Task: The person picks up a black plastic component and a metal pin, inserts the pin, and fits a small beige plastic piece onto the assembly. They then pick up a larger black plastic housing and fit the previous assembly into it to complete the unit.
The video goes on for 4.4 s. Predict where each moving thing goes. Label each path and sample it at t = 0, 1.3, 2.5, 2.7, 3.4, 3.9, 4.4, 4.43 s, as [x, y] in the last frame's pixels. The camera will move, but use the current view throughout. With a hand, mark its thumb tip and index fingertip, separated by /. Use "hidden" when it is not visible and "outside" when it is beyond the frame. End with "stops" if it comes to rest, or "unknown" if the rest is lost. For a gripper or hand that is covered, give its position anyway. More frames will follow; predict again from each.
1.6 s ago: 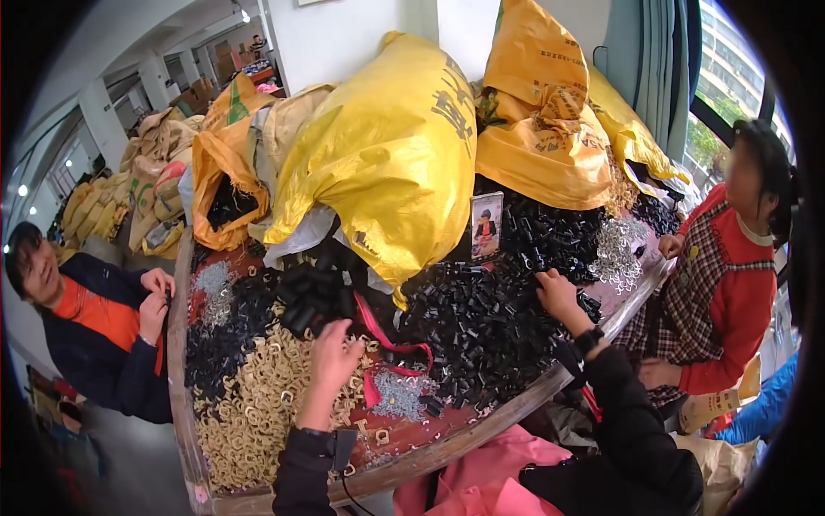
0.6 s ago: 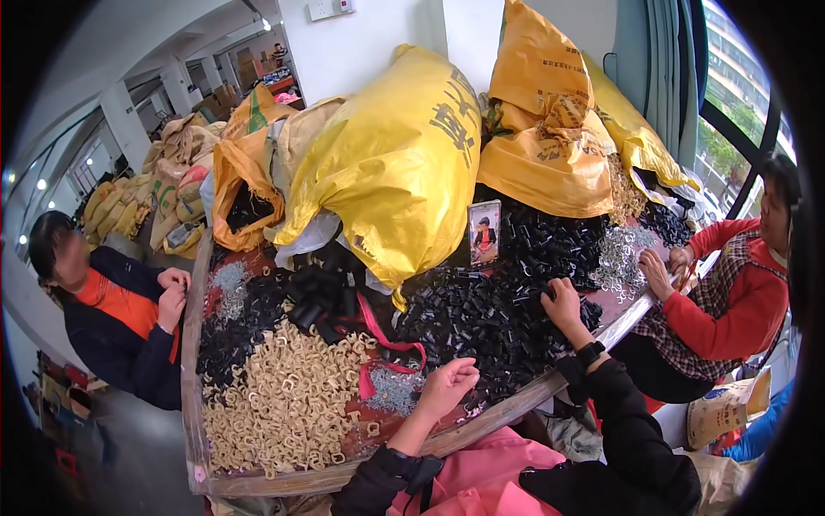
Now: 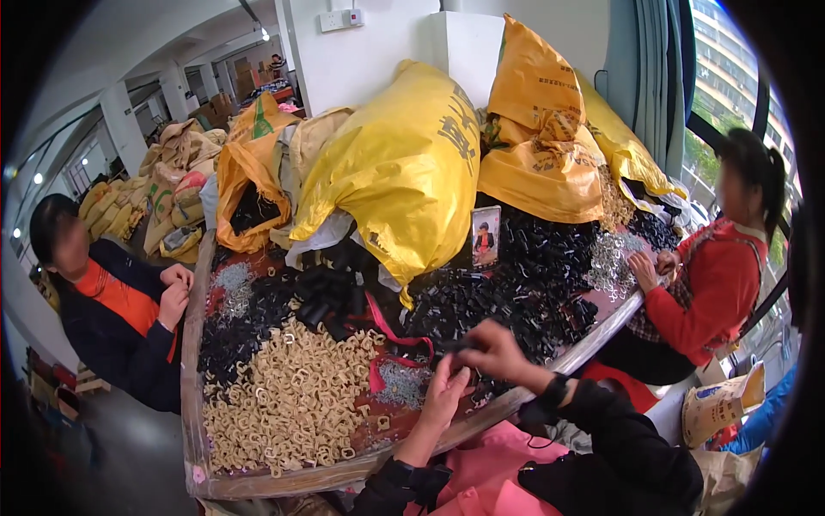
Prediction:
small black plastic component: [458, 352] [386, 429] [385, 417] [391, 418] [402, 425] stops
left hand: [463, 373]/[460, 359] [396, 422]/[388, 417] [402, 409]/[401, 409] [407, 409]/[404, 407] [414, 418]/[412, 417] [415, 410]/[410, 409] stops
right hand: [469, 352]/[472, 337] [400, 414]/[398, 407] [412, 397]/[412, 400] [412, 405]/[412, 414] [421, 418]/[423, 419] [422, 417]/[424, 416] [427, 410]/[424, 418] [426, 410]/[424, 418]

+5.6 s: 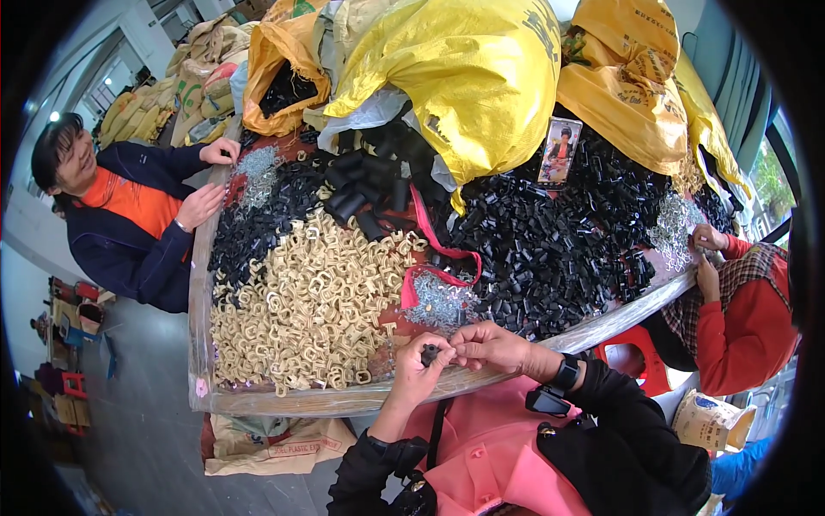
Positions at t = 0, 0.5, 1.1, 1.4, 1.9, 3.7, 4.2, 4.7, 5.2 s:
small black plastic component: [429, 353] [428, 349] [433, 344] [426, 353] [436, 344] [413, 327] [427, 336] [442, 338] [454, 336]
left hand: [452, 350]/[447, 349] [450, 341]/[449, 344] [453, 340]/[451, 335] [449, 342]/[446, 342] [430, 332]/[440, 326] [403, 337]/[413, 330] [414, 343]/[426, 334] [430, 346]/[439, 336] [440, 344]/[450, 332]
right hand: [457, 349]/[455, 357] [454, 347]/[454, 349] [464, 330]/[459, 336] [454, 340]/[453, 348] [459, 337]/[461, 340] [510, 300]/[509, 293] [510, 324]/[512, 316] [507, 329]/[503, 321] [497, 320]/[493, 310]

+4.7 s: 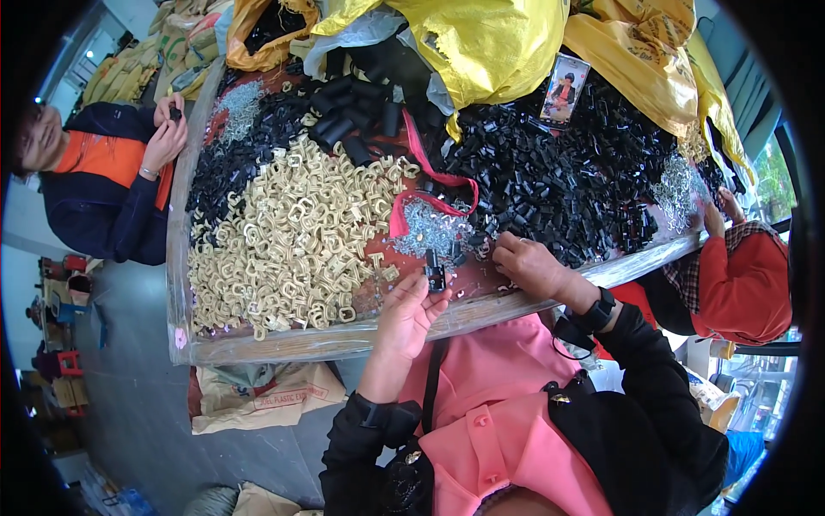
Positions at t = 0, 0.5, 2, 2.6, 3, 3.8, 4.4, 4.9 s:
small black plastic component: [434, 272] [448, 271] [461, 281] [380, 280] [391, 285] [430, 270] [436, 283] [451, 270]
small beige plastic piece: hidden hidden hidden hidden [408, 282] [446, 274] [445, 291] [449, 284]
left hand: [422, 280]/[431, 270] [432, 280]/[442, 267] [451, 297]/[463, 282] [378, 297]/[384, 282] [386, 299]/[390, 281] [420, 280]/[429, 265] [427, 298]/[435, 280] [441, 288]/[449, 278]
right hand: [504, 268]/[500, 258] [493, 257]/[489, 246] [472, 298]/[474, 289] [407, 285]/[406, 270] [405, 279]/[405, 284] [456, 271]/[448, 270] [451, 279]/[446, 286] [477, 274]/[479, 268]

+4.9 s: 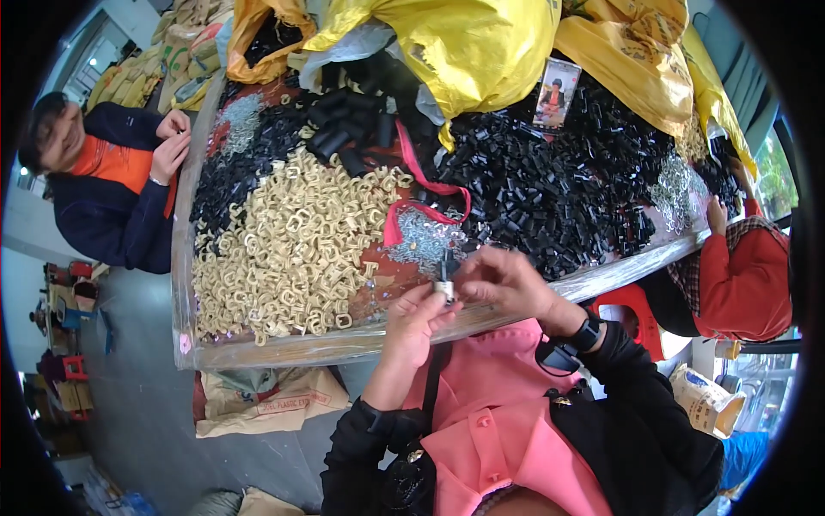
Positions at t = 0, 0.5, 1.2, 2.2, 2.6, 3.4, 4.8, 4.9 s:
small black plastic component: [445, 276] [399, 269] [453, 283] [395, 259] [361, 262] [420, 310] hidden hidden
small beige plastic piece: [443, 290] [402, 279] [455, 296] [392, 269] hidden hidden hidden hidden
larger black plastic housing: [385, 130] [385, 130] [385, 130] [385, 130] [375, 144] [446, 309] [492, 305] [518, 290]
left hand: [435, 295]/[444, 284] [402, 285]/[403, 272] [447, 303]/[451, 286] [386, 266]/[395, 252] [355, 269]/[360, 253] [433, 313]/[431, 294] [474, 314]/[456, 265] [469, 311]/[453, 263]
right hand: [470, 281]/[472, 274] [513, 234]/[511, 227] [469, 297]/[459, 273] [403, 156]/[389, 145] [388, 158]/[382, 141] [454, 325]/[441, 290] [492, 343]/[468, 294] [512, 321]/[496, 276]

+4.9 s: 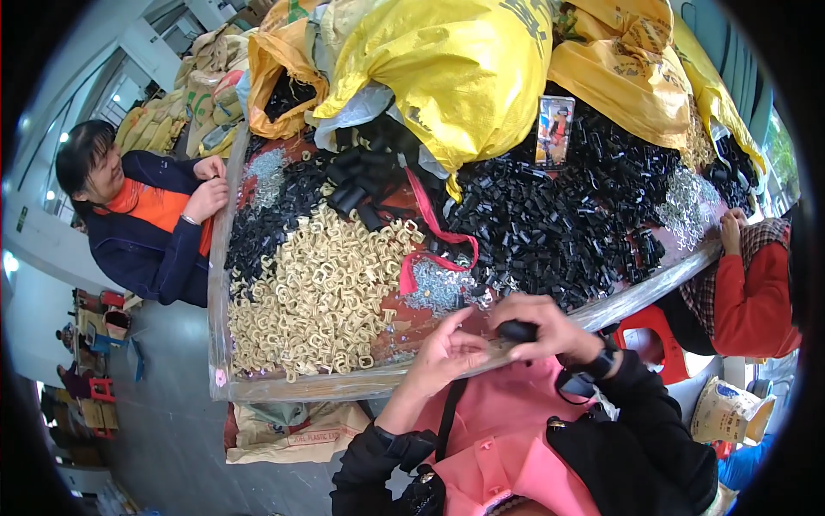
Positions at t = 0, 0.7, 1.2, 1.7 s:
left hand: [477, 351]/[463, 308] [510, 220]/[505, 208] [603, 237]/[594, 223] [604, 244]/[595, 235]
right hand: [514, 359]/[499, 319] [562, 257]/[563, 244] [601, 218]/[604, 215] [593, 211]/[601, 211]

